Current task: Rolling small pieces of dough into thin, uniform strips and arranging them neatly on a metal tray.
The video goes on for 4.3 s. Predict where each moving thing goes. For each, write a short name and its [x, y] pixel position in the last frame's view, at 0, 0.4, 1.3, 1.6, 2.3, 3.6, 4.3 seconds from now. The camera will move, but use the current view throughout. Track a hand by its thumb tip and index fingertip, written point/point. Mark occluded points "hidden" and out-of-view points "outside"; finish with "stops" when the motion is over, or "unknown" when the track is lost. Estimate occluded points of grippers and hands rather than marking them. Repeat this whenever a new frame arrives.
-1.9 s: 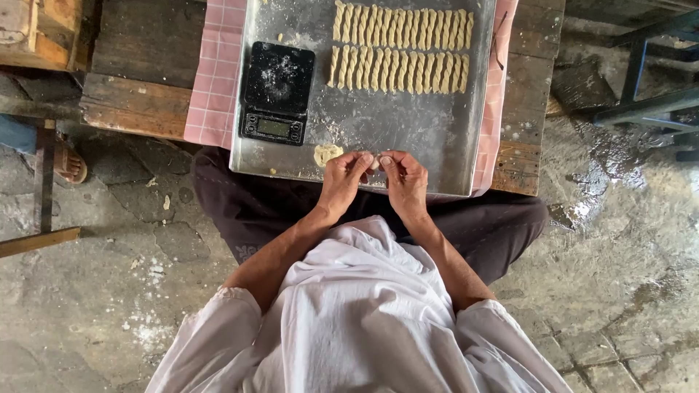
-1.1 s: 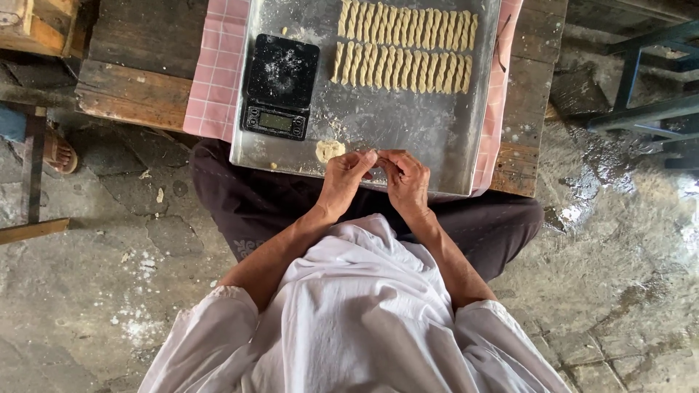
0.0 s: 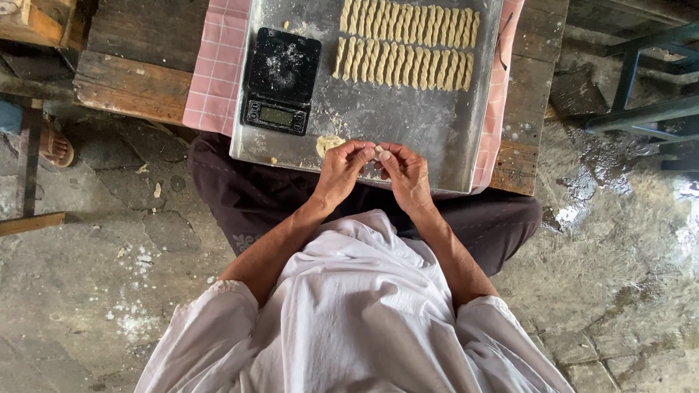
small piece of pale dough: [379, 151] [378, 152] [402, 152] [409, 152] hidden hidden hidden
left hand: [373, 151]/[376, 148] [371, 152]/[371, 147] [345, 159]/[347, 146] [346, 158]/[348, 146] [342, 158]/[343, 140] [299, 117]/[329, 66] [320, 96]/[359, 36]
right hand: [379, 154]/[378, 148] [382, 152]/[381, 146] [381, 145]/[375, 134] [408, 150]/[411, 143] [375, 155]/[372, 131] [320, 115]/[384, 48] [339, 124]/[368, 55]

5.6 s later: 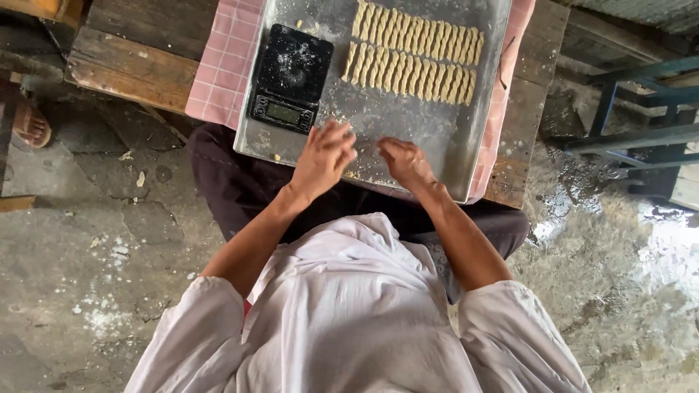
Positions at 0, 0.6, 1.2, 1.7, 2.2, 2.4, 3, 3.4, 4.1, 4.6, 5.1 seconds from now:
small piece of pale dough: hidden hidden [374, 125] [372, 127] [370, 128] [372, 131] [376, 141] [373, 138] [368, 132] [369, 135] [370, 138]
left hand: [357, 152]/[355, 137] [367, 180]/[355, 161] stops
right hand: [377, 150]/[375, 145] [367, 153]/[366, 128] [371, 152]/[372, 127] [363, 153]/[372, 124] [361, 159]/[372, 129] [366, 152]/[377, 127] [370, 171]/[380, 145] [356, 140]/[370, 111] [360, 143]/[374, 117] [354, 124]/[371, 98] [365, 159]/[377, 127]

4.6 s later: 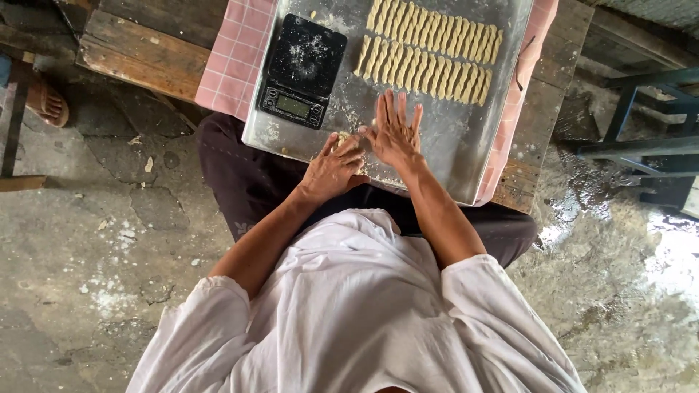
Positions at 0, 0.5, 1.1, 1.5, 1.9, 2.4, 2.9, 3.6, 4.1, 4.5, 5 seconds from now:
small piece of pale dough: [378, 135] [379, 138] [386, 145] [386, 140] [383, 135] [379, 129] [374, 123] [372, 114] [376, 122] [379, 128] hidden
left hand: [367, 178]/[361, 160] [371, 180]/[362, 160] [374, 155]/[370, 142] [366, 144]/[377, 133] [371, 139]/[381, 115] [368, 150]/[381, 131] [361, 157]/[364, 134] [354, 153]/[357, 131] stops
right hand: [363, 122]/[382, 97] [372, 158]/[386, 127] [393, 152]/[397, 129] [395, 155]/[396, 133] [388, 137]/[384, 113] [378, 160]/[387, 130] [371, 148]/[381, 117] [361, 129]/[379, 100] [362, 139]/[381, 110] [375, 160]/[383, 130] [361, 131]/[374, 105]

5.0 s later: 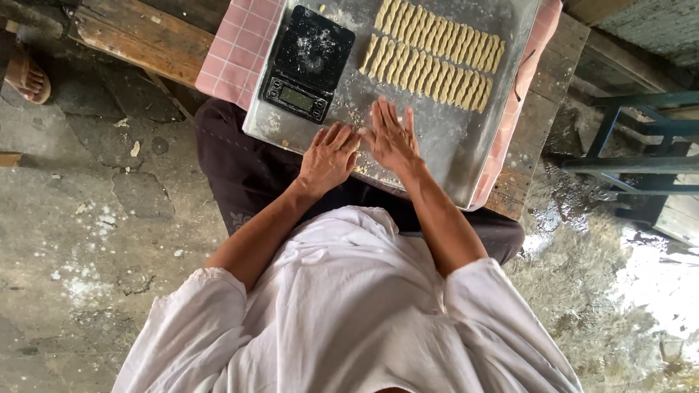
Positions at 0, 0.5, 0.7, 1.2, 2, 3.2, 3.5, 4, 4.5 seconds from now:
small piece of pale dough: hidden hidden hidden [377, 141] hidden [390, 128] [386, 123] hidden hidden
left hand: [355, 152]/[361, 130] [355, 151]/[359, 126] [352, 149]/[355, 117] [365, 152]/[362, 138] [373, 135]/[387, 111] [372, 121]/[373, 123] [368, 138]/[378, 121] [360, 154]/[377, 135] [367, 150]/[383, 130]
right hand: [362, 128]/[376, 103] [358, 130]/[372, 103] [358, 135]/[370, 109] [378, 141]/[380, 137] [385, 141]/[396, 109] [398, 133]/[399, 127] [387, 154]/[391, 123] [377, 165]/[387, 134] [382, 159]/[392, 129]

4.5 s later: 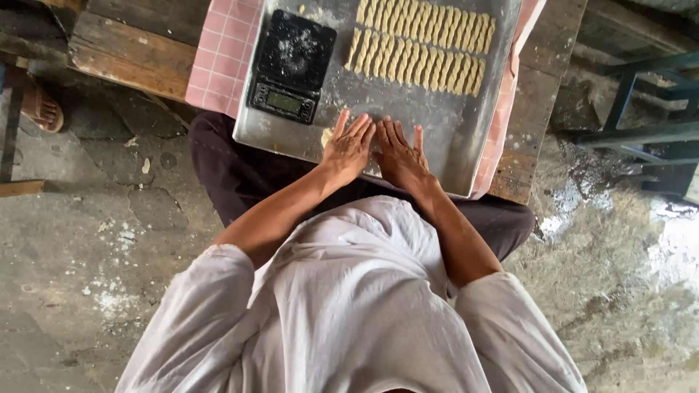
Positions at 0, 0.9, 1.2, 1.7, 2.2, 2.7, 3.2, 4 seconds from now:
left hand: [359, 149]/[373, 127] [356, 139]/[358, 127] [354, 130]/[365, 116] [366, 141]/[375, 118] [366, 131]/[375, 106] [355, 157]/[363, 132] [352, 151]/[366, 130] [355, 156]/[372, 133]
right hand: [375, 156]/[382, 125] [389, 145]/[391, 125] [394, 136]/[394, 120] [380, 153]/[383, 119] [377, 138]/[385, 106] [382, 165]/[389, 133] stops

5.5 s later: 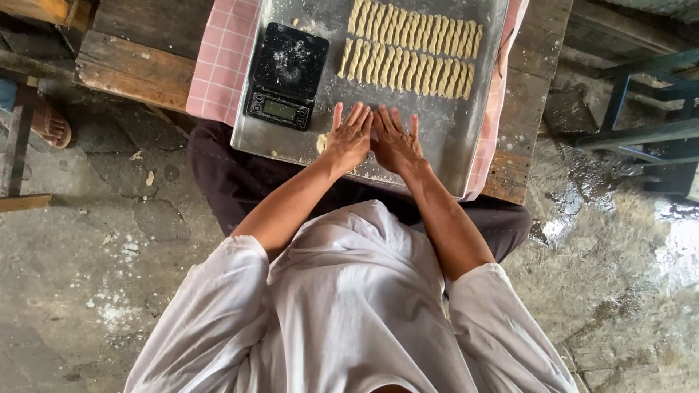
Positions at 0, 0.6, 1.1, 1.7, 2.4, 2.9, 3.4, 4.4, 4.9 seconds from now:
left hand: [359, 141]/[370, 115] [354, 144]/[364, 120] [368, 170]/[362, 143] [361, 157]/[353, 141] [319, 160]/[315, 135] [335, 154]/[334, 137] [351, 132]/[360, 123] [362, 147]/[376, 120] [359, 139]/[371, 123]
right hand: [373, 143]/[377, 112] [369, 149]/[377, 117] [382, 160]/[391, 133] [381, 163]/[389, 132] [361, 166]/[371, 136] [385, 143]/[386, 119] [396, 135]/[398, 131] [376, 159]/[383, 126] [393, 149]/[396, 120]

